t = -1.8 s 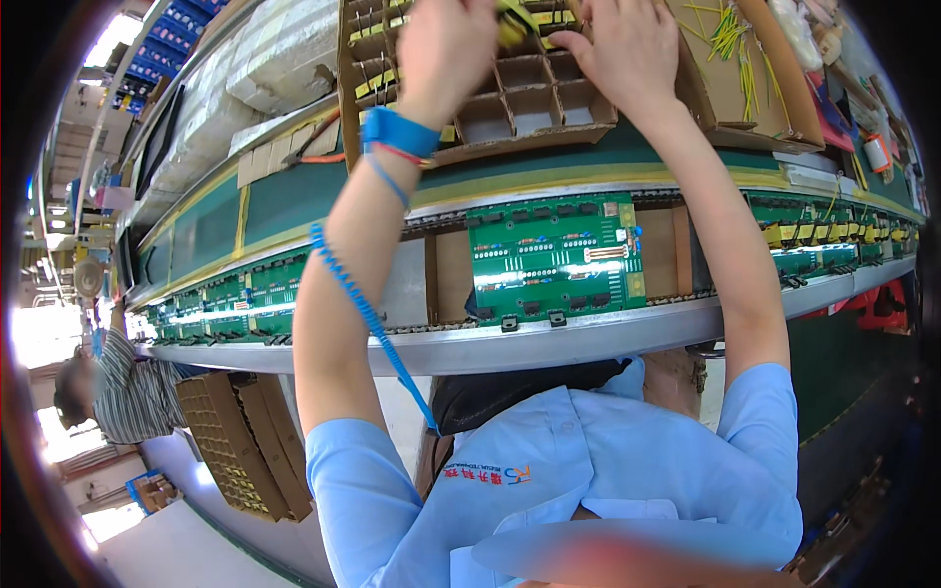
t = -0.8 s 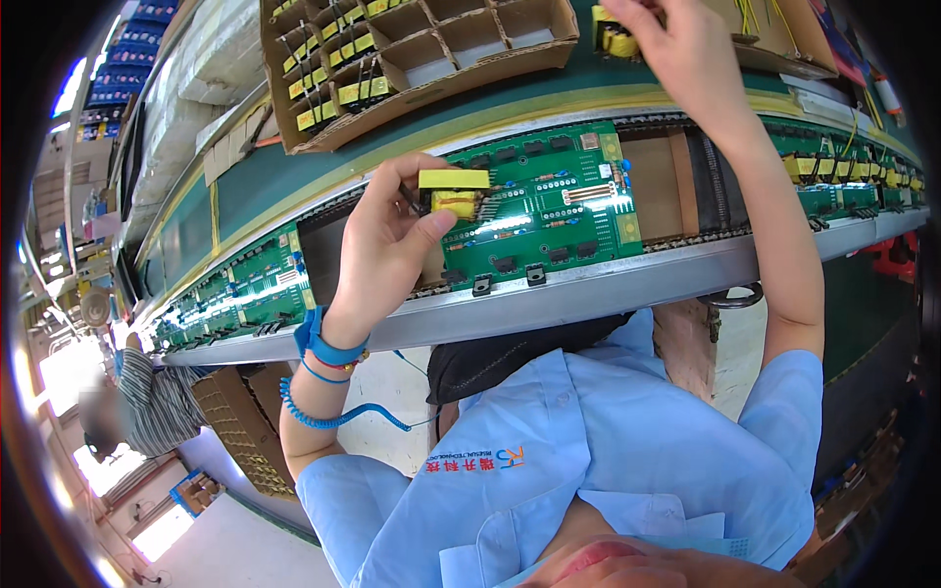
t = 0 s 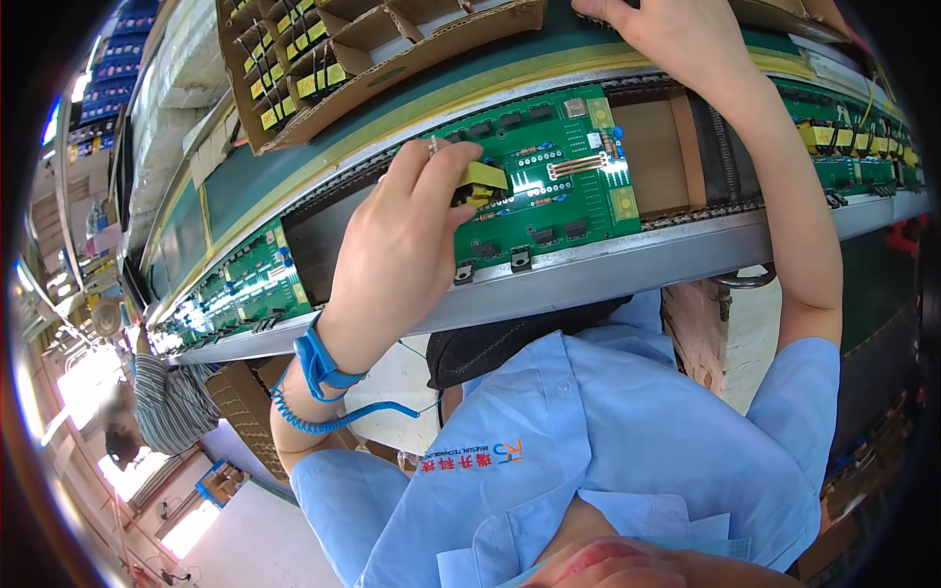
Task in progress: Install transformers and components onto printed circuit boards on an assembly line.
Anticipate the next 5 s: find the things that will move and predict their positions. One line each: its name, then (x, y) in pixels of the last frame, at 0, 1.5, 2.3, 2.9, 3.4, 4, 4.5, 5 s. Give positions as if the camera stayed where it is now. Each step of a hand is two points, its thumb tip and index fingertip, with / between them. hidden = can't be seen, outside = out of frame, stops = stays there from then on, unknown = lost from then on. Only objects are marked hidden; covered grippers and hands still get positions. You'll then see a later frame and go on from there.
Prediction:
yellow transformer: (591, 9) (587, 113) (569, 132) (544, 163) (538, 168) stops
yellow transformer: hidden hidden hidden hidden (338, 235) (374, 229) (399, 218) (384, 224)
left hand: (456, 214)/(474, 157) outside (264, 30)/outside (243, 95)/(210, 62) (376, 214)/(363, 167) (403, 224)/(407, 173) (422, 219)/(435, 168) (424, 228)/(431, 191)
right hand: outside (605, 116)/(576, 71) (592, 143)/(560, 94) (575, 174)/(530, 143) (599, 130)/(560, 74) outside unknown

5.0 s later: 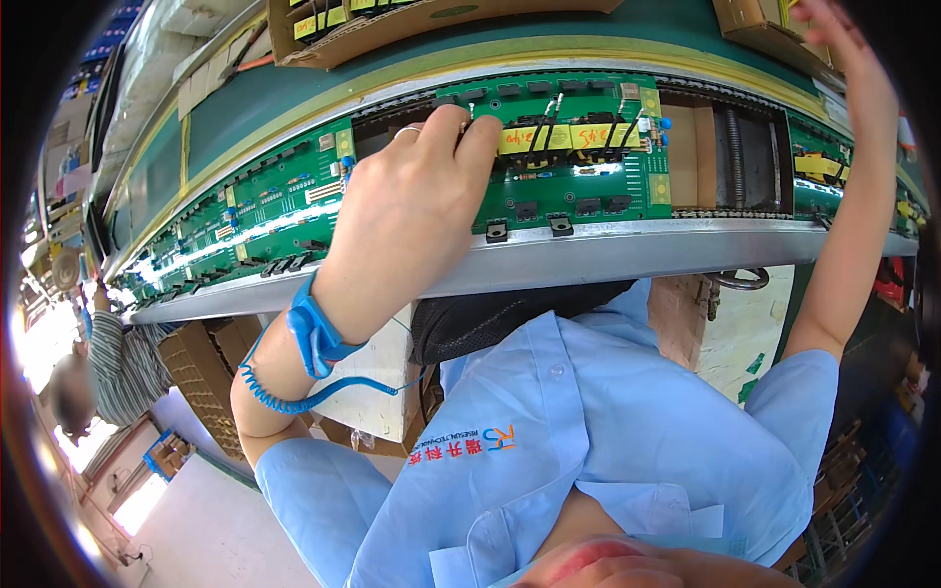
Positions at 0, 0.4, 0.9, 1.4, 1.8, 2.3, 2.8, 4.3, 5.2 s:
green circuit board: (553, 153) (553, 153) (558, 149) (643, 150) (745, 154) (847, 181) stops
green circuit board: (291, 198) (291, 198) (291, 198) (291, 198) (291, 198) (337, 196) (412, 174) (572, 148) (572, 148)
yellow transformer: (470, 144) (521, 139) (546, 124) (745, 169) (745, 169) (745, 169) hidden hidden hidden
yellow-green wire: hidden (711, 98) (692, 100) (848, 170) (848, 170) (848, 170) hidden hidden hidden
left hand: (459, 177)/(481, 138) (459, 184)/(512, 110) (443, 183)/(449, 57) (538, 204)/(552, 77) (700, 214)/(714, 98) (358, 197)/(333, 141) (431, 214)/(375, 149) outside outside
right hand: outside (675, 124)/(674, 119) (665, 123)/(672, 118) (646, 292)/(625, 267) (671, 255)/(659, 229) (731, 241)/(713, 194) (815, 221)/(796, 183) outside (661, 4)/outside

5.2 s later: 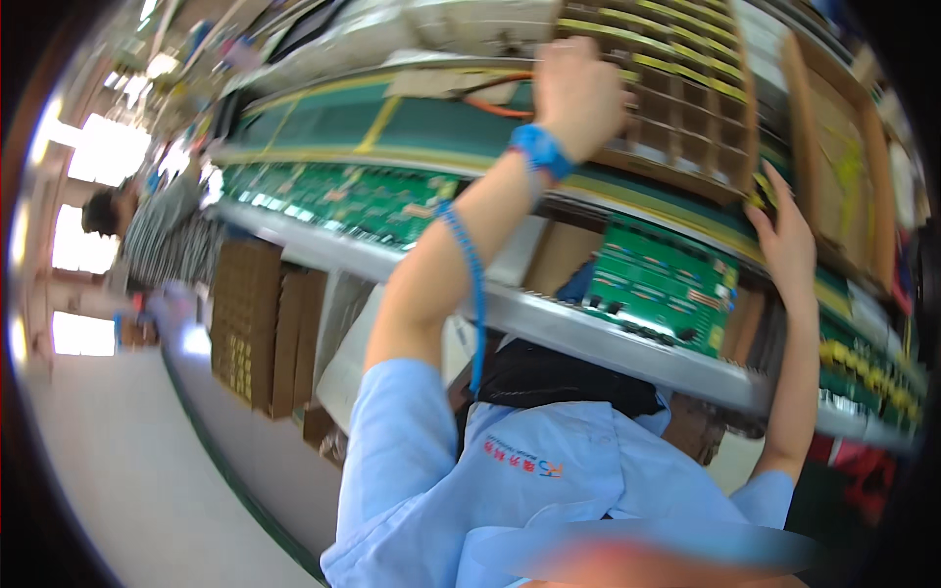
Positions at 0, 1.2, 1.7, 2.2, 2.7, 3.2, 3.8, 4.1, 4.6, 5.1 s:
yellow transformer: (763, 193) (778, 197) (790, 205) (780, 233) (781, 246) (781, 250) (782, 253) (779, 254) (771, 252) (755, 270)
yellow transformer: (623, 81) (625, 147) (622, 209) (610, 244) (622, 254) (635, 264) (621, 255) (644, 268) (661, 276) (663, 279)
left hand: (626, 97)/(602, 85) (631, 171)/(623, 122) (622, 236)/(625, 191) (603, 258)/(617, 216) (611, 267)/(630, 227) (615, 275)/(646, 243) (607, 268)/(631, 231) (617, 274)/(656, 244) (638, 280)/(674, 257) (642, 290)/(686, 262)
right hand: (756, 206)/(767, 164) (779, 198)/(782, 171) (796, 217)/(799, 188) (778, 248)/(787, 214) (771, 262)/(780, 233) (765, 269)/(777, 235) (765, 273)/(777, 238) (763, 269)/(775, 236) (760, 267)/(770, 234) (759, 293)/(759, 245)

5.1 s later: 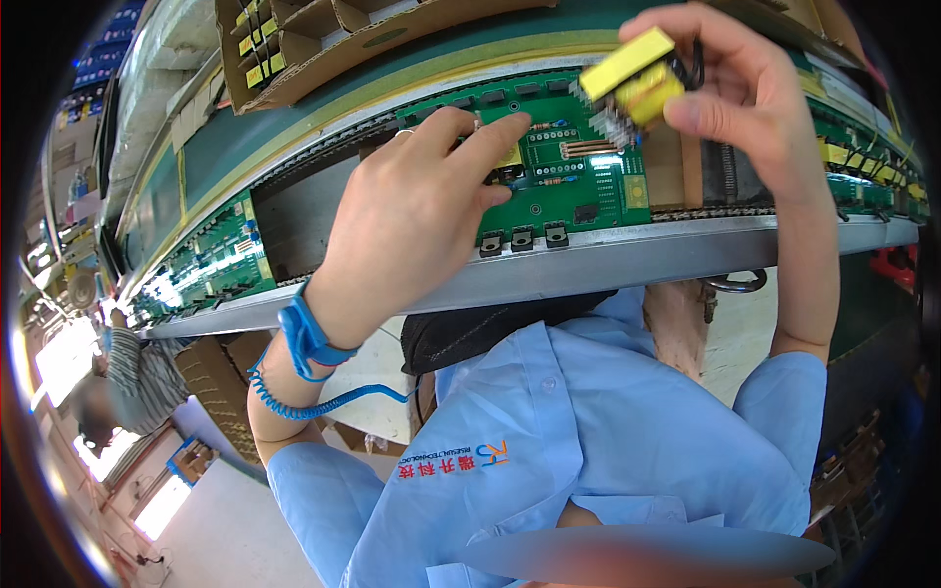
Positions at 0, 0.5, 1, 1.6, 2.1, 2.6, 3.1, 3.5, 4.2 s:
yellow transformer: (635, 82) (591, 110) (590, 114) (566, 134) (554, 156) (562, 138) (576, 152) stops
yellow transformer: (503, 159) (485, 158) (489, 157) (489, 159) (497, 161) (510, 142) (548, 151) (535, 139) (492, 159)
left hand: (484, 187)/(522, 117) (498, 180)/(504, 87) (503, 182)/(507, 95) (501, 177)/(505, 95) (494, 180)/(508, 108) (493, 171)/(509, 122) (537, 178)/(532, 123) (530, 172)/(522, 120) (496, 186)/(484, 106)
right hand: (674, 113)/(637, 34) (635, 127)/(604, 72) (635, 132)/(602, 77) (618, 149)/(570, 94) (604, 163)/(562, 132) (598, 157)/(562, 125) outside unknown

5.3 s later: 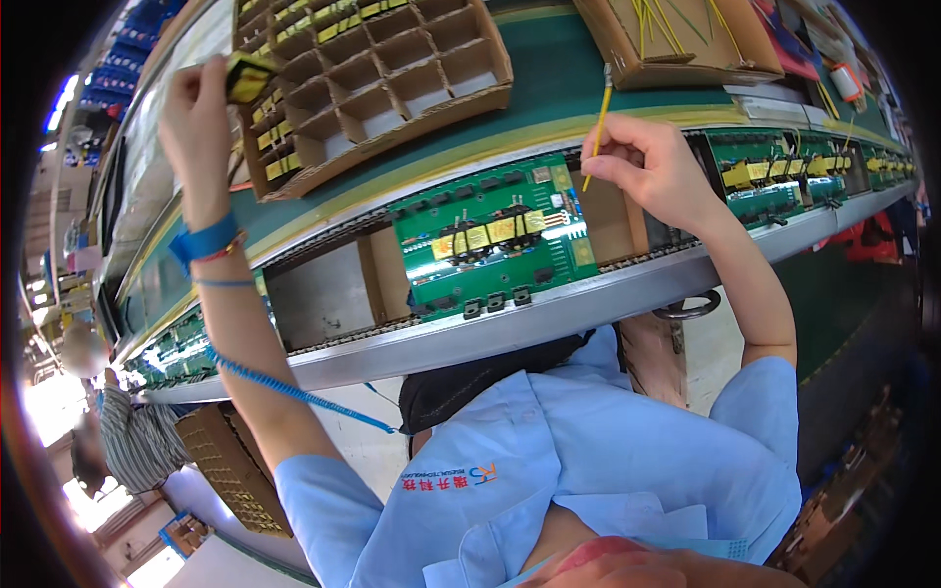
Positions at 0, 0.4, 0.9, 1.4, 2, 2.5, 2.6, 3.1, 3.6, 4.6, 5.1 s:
green circuit board: (494, 238) (494, 238) (494, 238) (494, 238) (494, 238) (494, 238) (494, 238) (494, 238) (494, 238) (494, 238) (465, 253)
yellow transformer: (251, 81) (248, 117) (331, 236) (383, 249) (387, 254) (383, 255) (385, 255) (383, 256) (421, 252) (435, 257) (436, 238)
yellow-green wire: (598, 129) (584, 162) (537, 162) (517, 164) stops
left hand: (225, 57)/(218, 73) (252, 101)/(233, 86) (329, 246)/(311, 196) (379, 267)/(369, 218) (383, 274)/(378, 221) (381, 275)/(376, 222) (381, 275)/(375, 223) (381, 276)/(374, 223) (403, 277)/(412, 225) (412, 283)/(429, 238) (412, 274)/(423, 239)
right hand: (588, 163)/(595, 162) (582, 184)/(588, 178) (575, 206)/(575, 169) (536, 253)/(501, 215) (542, 251)/(505, 217) (544, 252)/(507, 218) (544, 252)/(506, 218) (544, 253)/(507, 219) (545, 248)/(508, 216) (548, 243)/(521, 217) (546, 236)/(520, 203)

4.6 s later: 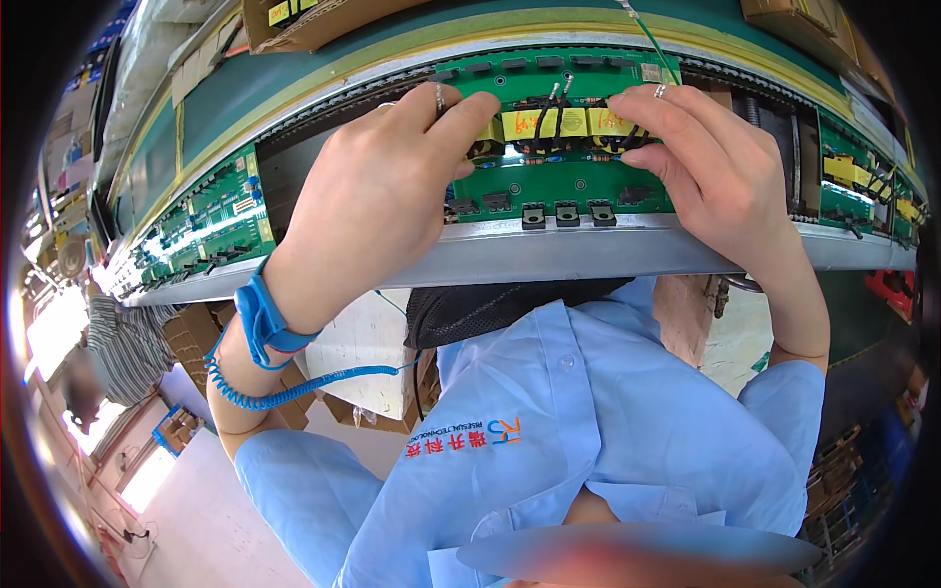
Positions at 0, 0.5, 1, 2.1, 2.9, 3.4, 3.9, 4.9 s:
green circuit board: (559, 140) (551, 129) (735, 160) hidden hidden hidden hidden hidden
green circuit board: (223, 210) (223, 210) (223, 210) (230, 208) (376, 153) (515, 126) stops
yellow transformer: (617, 125) (614, 108) (769, 147) (769, 147) hidden hidden hidden hidden
yellow transformer: (482, 135) (487, 112) (651, 109) (798, 142) hidden hidden hidden hidden
yellow transformer: hidden hidden hidden hidden hidden hidden outside (216, 83)
left hand: (452, 162)/(491, 104) (454, 150)/(479, 105) (640, 163)/(687, 62) (239, 179)/(193, 175) (406, 177)/(334, 125) (487, 75)/(467, 16) outside (196, 63)/(189, 75)
right hand: (643, 150)/(628, 107) (648, 141)/(633, 88) (627, 256)/(586, 221) (773, 216)/(776, 195) (792, 75)/(781, 49) unknown

